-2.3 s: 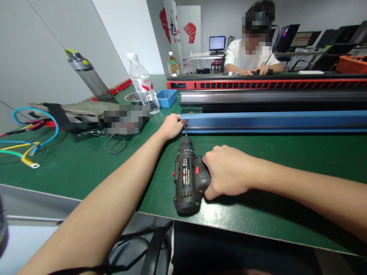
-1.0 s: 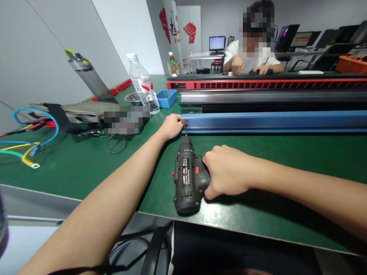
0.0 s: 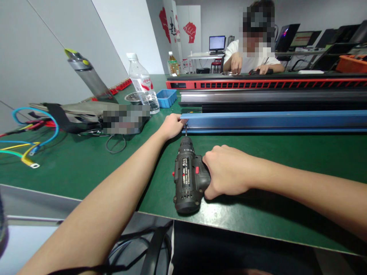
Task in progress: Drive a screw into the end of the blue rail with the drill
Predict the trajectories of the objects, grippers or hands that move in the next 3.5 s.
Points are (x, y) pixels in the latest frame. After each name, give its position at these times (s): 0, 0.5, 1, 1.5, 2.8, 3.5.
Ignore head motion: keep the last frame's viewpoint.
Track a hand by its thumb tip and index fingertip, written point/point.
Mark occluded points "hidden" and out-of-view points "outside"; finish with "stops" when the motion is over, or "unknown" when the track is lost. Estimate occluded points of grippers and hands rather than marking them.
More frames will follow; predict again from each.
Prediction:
black cordless drill: (190, 176) (190, 176) (190, 176) (190, 176) (189, 176) (216, 185)
long blue rail: (274, 122) (274, 122) (274, 122) (274, 122) (274, 124) (295, 122)
right hand: (206, 198)/(210, 177) (206, 197)/(210, 177) (206, 198)/(210, 178) (205, 198)/(210, 178) (205, 200)/(208, 178) (240, 214)/(227, 174)

